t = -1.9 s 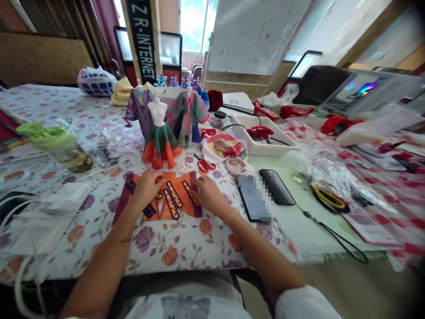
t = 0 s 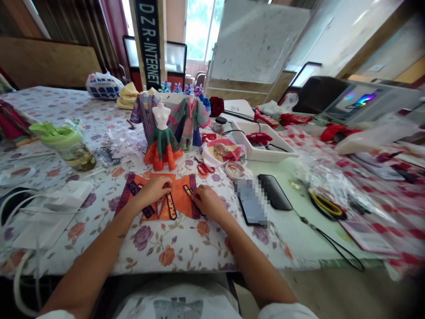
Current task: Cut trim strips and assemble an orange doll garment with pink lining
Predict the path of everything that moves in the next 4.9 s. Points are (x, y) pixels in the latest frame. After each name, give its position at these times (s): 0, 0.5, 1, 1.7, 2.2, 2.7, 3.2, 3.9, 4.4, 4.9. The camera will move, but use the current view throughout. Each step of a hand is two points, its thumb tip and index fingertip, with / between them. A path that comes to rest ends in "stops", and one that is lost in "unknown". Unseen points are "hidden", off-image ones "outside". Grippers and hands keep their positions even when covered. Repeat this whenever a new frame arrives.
purple patterned fabric band: (143, 203) (143, 203) (143, 203) (143, 203) (142, 203) (129, 197) (175, 212) (173, 192) (175, 189) (171, 201)
yellow and navy trim strip: hidden hidden hidden (215, 189) (202, 186) stops
left hand: (171, 189)/(173, 189) (188, 186)/(186, 183) (179, 185)/(181, 180) (193, 191)/(197, 186) (141, 191)/(143, 189) (134, 201)/(133, 200) (174, 211)/(170, 204) (160, 190)/(159, 177) (158, 184)/(155, 178) (166, 185)/(166, 177)
right hand: (194, 197)/(192, 199) (194, 197)/(191, 198) (196, 199)/(195, 200) (213, 185)/(214, 188) (195, 198)/(194, 198) (171, 198)/(172, 200) (177, 218)/(171, 197) (190, 197)/(191, 197) (196, 191)/(195, 195) (191, 198)/(191, 197)

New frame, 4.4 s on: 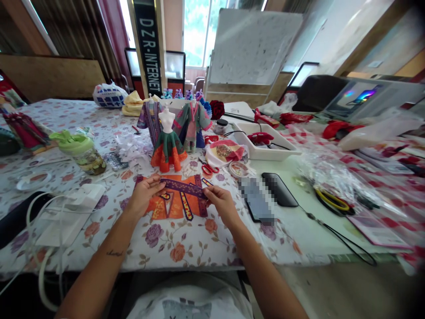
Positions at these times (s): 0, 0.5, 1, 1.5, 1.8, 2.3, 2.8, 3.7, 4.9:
purple patterned fabric band: (183, 187) (180, 198) (196, 200) (196, 191) (196, 185) (182, 176) (169, 134) (169, 132) (171, 143)
left hand: (167, 184)/(163, 178) (175, 183)/(174, 176) (192, 181)/(189, 175) (200, 200)/(200, 192) (185, 193)/(185, 194) (164, 172)/(163, 172) (152, 132)/(151, 133) (166, 126)/(165, 127) (151, 144)/(147, 143)
right hand: (203, 189)/(202, 193) (198, 196)/(198, 195) (191, 186)/(192, 177) (206, 172)/(209, 168) (214, 176)/(218, 170) (204, 176)/(205, 174) (188, 132)/(189, 133) (173, 126)/(174, 127) (194, 136)/(197, 140)

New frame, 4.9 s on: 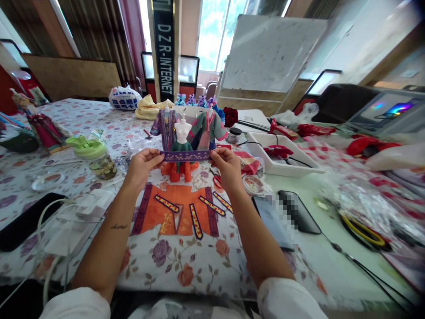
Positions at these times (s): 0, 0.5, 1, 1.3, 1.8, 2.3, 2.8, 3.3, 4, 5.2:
purple patterned fabric band: (186, 156) (192, 246) stops
yellow and navy trim strip: (167, 204) (167, 204) (167, 204) (167, 204) (167, 204) (167, 204) (167, 204) (169, 203) (162, 199) (188, 203)
yellow and navy trim strip: (195, 221) (195, 221) (195, 221) (195, 221) (195, 221) (195, 221) (195, 215) (195, 209) (196, 211) (213, 207)
yellow and navy trim strip: (212, 206) (212, 206) (212, 206) (212, 206) (212, 206) (205, 197) (227, 212) (221, 220) stops
yellow and navy trim strip: (222, 201) (222, 201) (222, 201) (222, 201) (227, 205) (232, 210) (240, 217) (219, 201) (224, 205) (224, 205)
left hand: (165, 157)/(161, 154) (169, 243)/(172, 231) (173, 222)/(175, 209) (185, 216)/(189, 204) (185, 211)/(188, 199) (186, 198)/(188, 196) (198, 198)/(198, 199) (168, 190)/(171, 187) (160, 195)/(159, 195) (183, 195)/(186, 191)
right hand: (211, 151)/(213, 154) (218, 245)/(218, 248) (216, 228)/(212, 216) (205, 219)/(202, 208) (208, 209)/(205, 200) (209, 196)/(211, 197) (229, 203)/(235, 207) (216, 203)/(217, 204) (198, 224)/(200, 220) (213, 198)/(211, 197)

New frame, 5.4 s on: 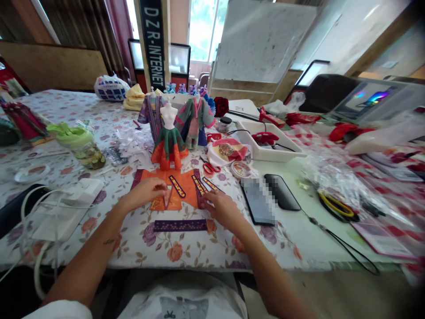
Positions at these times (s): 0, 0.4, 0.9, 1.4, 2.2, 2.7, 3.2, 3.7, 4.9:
purple patterned fabric band: (181, 225) (182, 226) (180, 218) (187, 213) (182, 202) (179, 203) (184, 201) stops
yellow and navy trim strip: (177, 186) (177, 186) (177, 186) (171, 180) (192, 188) (208, 195) (193, 215) (188, 221) (183, 220)
left hand: (167, 191)/(168, 191) (165, 224)/(161, 224) (169, 206)/(169, 207) (181, 217)/(179, 217) (178, 197)/(182, 197) (166, 204)/(171, 203) (191, 194)/(190, 196) (184, 203)/(185, 197) (181, 198)/(181, 199)
right hand: (204, 202)/(202, 200) (205, 225)/(203, 227) (200, 200)/(200, 198) (173, 177)/(174, 178) (198, 208)/(200, 205) (207, 193)/(208, 192) (185, 210)/(189, 201) (185, 213)/(187, 212) (181, 220)/(179, 220)

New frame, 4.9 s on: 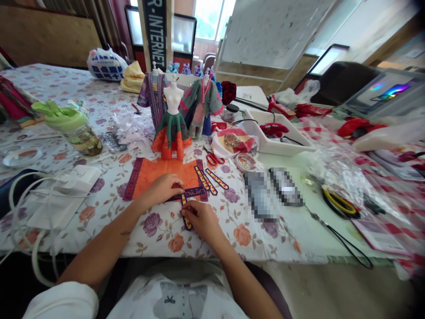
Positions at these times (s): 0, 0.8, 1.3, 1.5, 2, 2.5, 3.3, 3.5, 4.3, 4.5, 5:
red-handled scissors: (213, 159) (213, 159) (213, 159) (213, 159) (213, 159) (213, 159) (213, 159) (213, 159) (213, 148) (204, 148) (207, 153)
left hand: (183, 190)/(184, 190) (182, 192)/(183, 193) (182, 192)/(183, 193) (183, 192)/(182, 194) (184, 193)/(183, 194) (176, 174)/(176, 174) (174, 171)/(176, 171) (173, 171)/(175, 171) (173, 174)/(176, 174) (176, 177)/(179, 176) (170, 181)/(176, 180)
right hand: (183, 211)/(181, 211) (184, 217)/(182, 214) (189, 219)/(187, 217) (189, 218)/(186, 217) (194, 216)/(190, 214) (245, 169)/(244, 169) (220, 157)/(223, 158) (216, 157)/(221, 154) (213, 148)/(213, 152) (206, 149)/(206, 152) (217, 154)/(216, 155)

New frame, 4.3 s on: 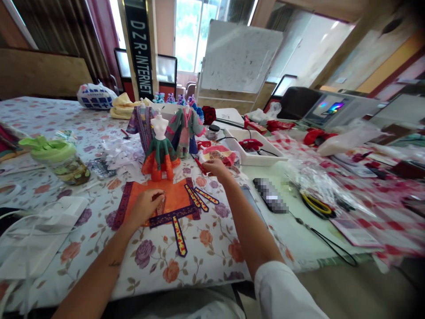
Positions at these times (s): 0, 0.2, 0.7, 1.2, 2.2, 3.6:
left hand: (164, 195)/(166, 194) (167, 198)/(170, 197) (161, 203)/(167, 201) (166, 202)/(170, 201) (149, 190)/(150, 184) (151, 188)/(150, 185)
right hand: (200, 166)/(201, 170) (194, 168)/(194, 171) (204, 171)/(203, 172) (249, 174)/(247, 174) (215, 161)/(217, 156) (221, 143)/(222, 142)

